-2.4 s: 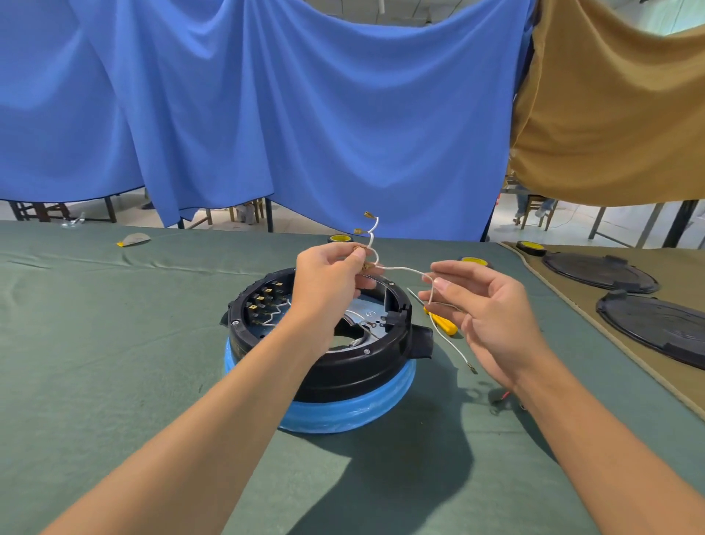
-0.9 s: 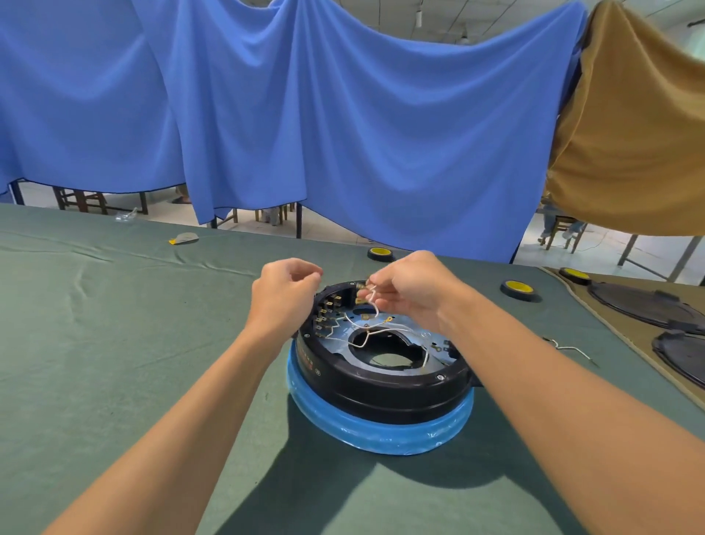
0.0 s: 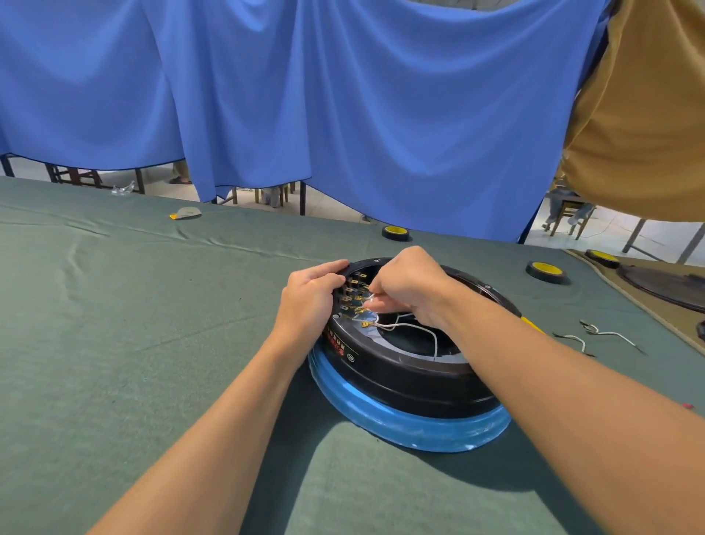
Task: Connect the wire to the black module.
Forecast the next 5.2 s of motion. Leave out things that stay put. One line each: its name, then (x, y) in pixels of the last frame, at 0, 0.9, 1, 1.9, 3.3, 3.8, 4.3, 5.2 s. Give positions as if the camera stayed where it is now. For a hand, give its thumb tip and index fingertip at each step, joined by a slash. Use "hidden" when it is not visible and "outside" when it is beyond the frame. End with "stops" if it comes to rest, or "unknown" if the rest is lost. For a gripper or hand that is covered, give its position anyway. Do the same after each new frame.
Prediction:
right hand: (374, 282)/(372, 287) (374, 278)/(375, 276) (375, 276)/(375, 276) (370, 273)/(371, 270) (374, 277)/(370, 277) (376, 275)/(372, 273) (375, 275)/(372, 271) (366, 277)/(367, 280)

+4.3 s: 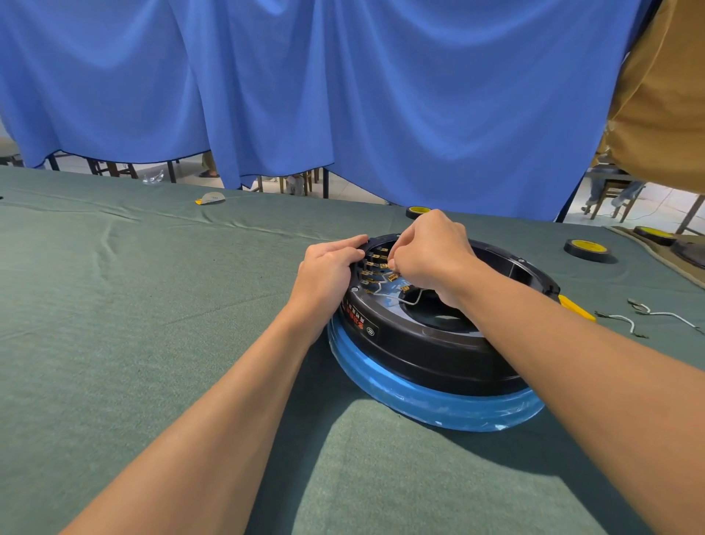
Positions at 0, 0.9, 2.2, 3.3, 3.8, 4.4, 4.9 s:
right hand: (397, 251)/(394, 247) (387, 252)/(388, 256) (374, 272)/(374, 270) stops

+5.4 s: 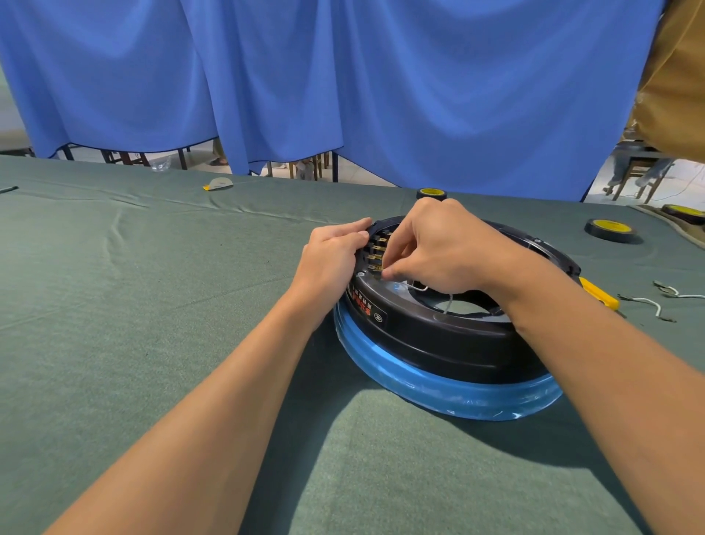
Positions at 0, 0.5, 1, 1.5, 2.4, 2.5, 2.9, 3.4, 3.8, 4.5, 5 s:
round black appliance housing on blue base: (455, 312) (456, 313) (454, 313) (457, 313) (456, 312) (455, 313) (455, 311) (448, 311) (457, 303) (469, 307) (471, 307)
branched white wire with brass terminals: (420, 287) (420, 287) (422, 289) (420, 289) (405, 283) (405, 283) (405, 280) stops
long white wire: hidden hidden hidden hidden hidden hidden (624, 322) (624, 322) (624, 322) (624, 322) (631, 337)
left hand: (360, 236)/(369, 220) (359, 236)/(370, 219) (359, 238)/(369, 220) (343, 230)/(367, 245) (353, 229)/(363, 268) (354, 233)/(353, 274) (372, 237)/(382, 232) (383, 237)/(383, 214) (511, 259)/(482, 246) (625, 323)/(609, 289) (636, 320)/(614, 291)
right hand: (377, 272)/(374, 272) (379, 269)/(373, 271) (380, 264)/(370, 270) (376, 261)/(372, 266) (405, 249)/(380, 253) (403, 249)/(381, 251) (400, 243)/(381, 248) (391, 240)/(390, 247) (588, 275)/(578, 279) (625, 328)/(608, 314) (637, 336)/(621, 308)

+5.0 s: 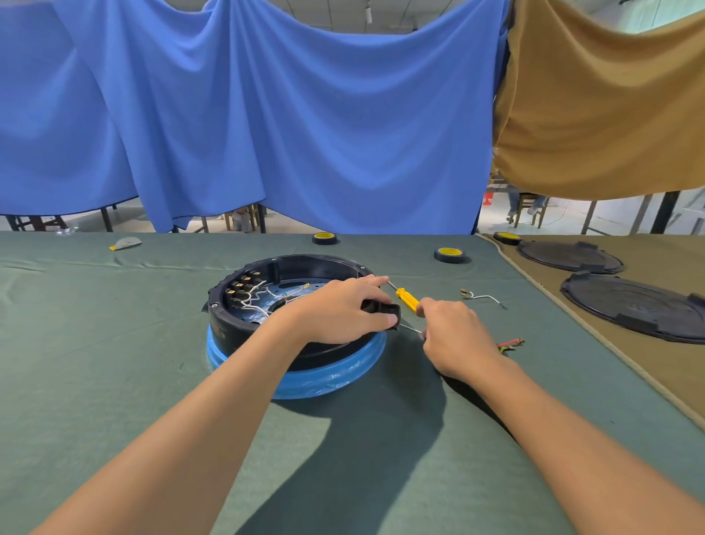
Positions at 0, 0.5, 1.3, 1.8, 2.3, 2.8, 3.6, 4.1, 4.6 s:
long white wire: (413, 329) (403, 275) (329, 257) (252, 286) (261, 303) (271, 305) (270, 306) (254, 301) (254, 299)
left hand: (396, 315)/(397, 298) (386, 282)/(395, 252) (257, 234)/(271, 218) (216, 275)/(231, 300) (217, 282)/(223, 310) (221, 279)/(241, 275) (218, 281)/(240, 273) (220, 281)/(243, 280) (222, 264)/(236, 260)
right hand: (427, 328)/(420, 310) (404, 269)/(411, 244) (304, 221)/(301, 218) (256, 274)/(258, 288) (245, 294)/(242, 301) (250, 293)/(249, 300) (250, 295)/(245, 298) (246, 283)/(239, 293) (261, 276)/(266, 287)

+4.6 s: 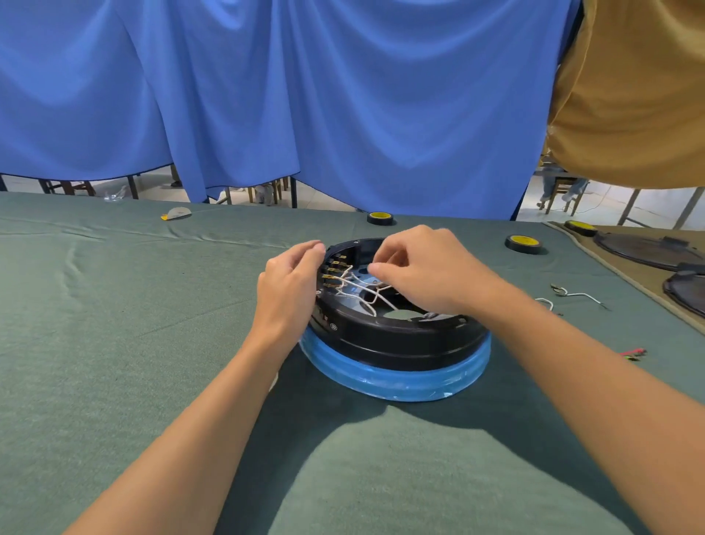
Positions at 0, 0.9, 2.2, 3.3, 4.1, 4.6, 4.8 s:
short white wire: (546, 301) (539, 305) (472, 262) (377, 252) (349, 276) stops
left hand: (322, 246)/(327, 241) (492, 285)/(471, 281) (471, 249)/(467, 244) (318, 239)/(325, 244) (321, 262)/(326, 251) stops
right hand: (368, 262)/(370, 275) (552, 305)/(543, 300) (473, 268)/(475, 246) (364, 267)/(364, 258) (351, 281)/(342, 278) (349, 277)/(341, 275) (348, 276)/(339, 273)

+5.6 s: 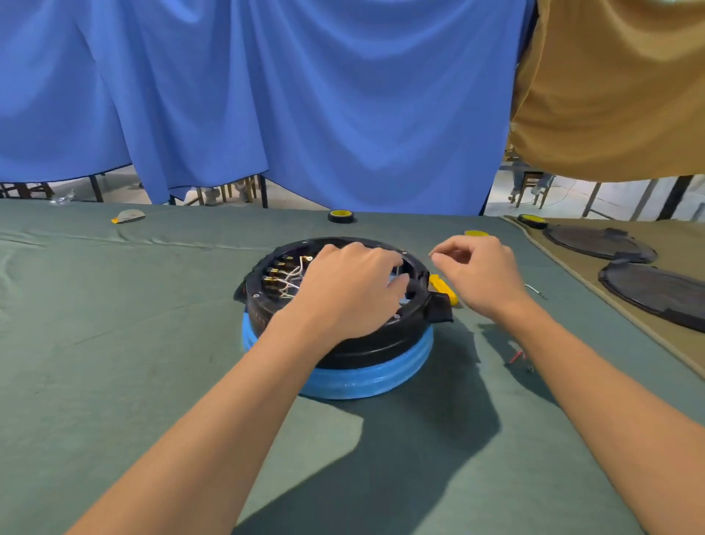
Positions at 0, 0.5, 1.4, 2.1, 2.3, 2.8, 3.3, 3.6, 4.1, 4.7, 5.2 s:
white wire with looped end: (533, 290) (490, 276) (397, 246) (323, 239) (307, 260) (319, 270) stops
left hand: (401, 265)/(394, 265) (463, 298)/(442, 270) (400, 228)/(402, 227) (276, 242)/(280, 238) (275, 260)/(280, 249) (268, 256)/(277, 244) stops
right hand: (438, 253)/(428, 259) (505, 288)/(496, 289) (402, 238)/(403, 235) (315, 227)/(310, 231) (297, 239)/(301, 241) (312, 255)/(313, 255) (313, 251)/(314, 251) (312, 251)/(313, 251) (314, 251)/(314, 252) (309, 254)/(311, 255) (305, 250)/(303, 253)

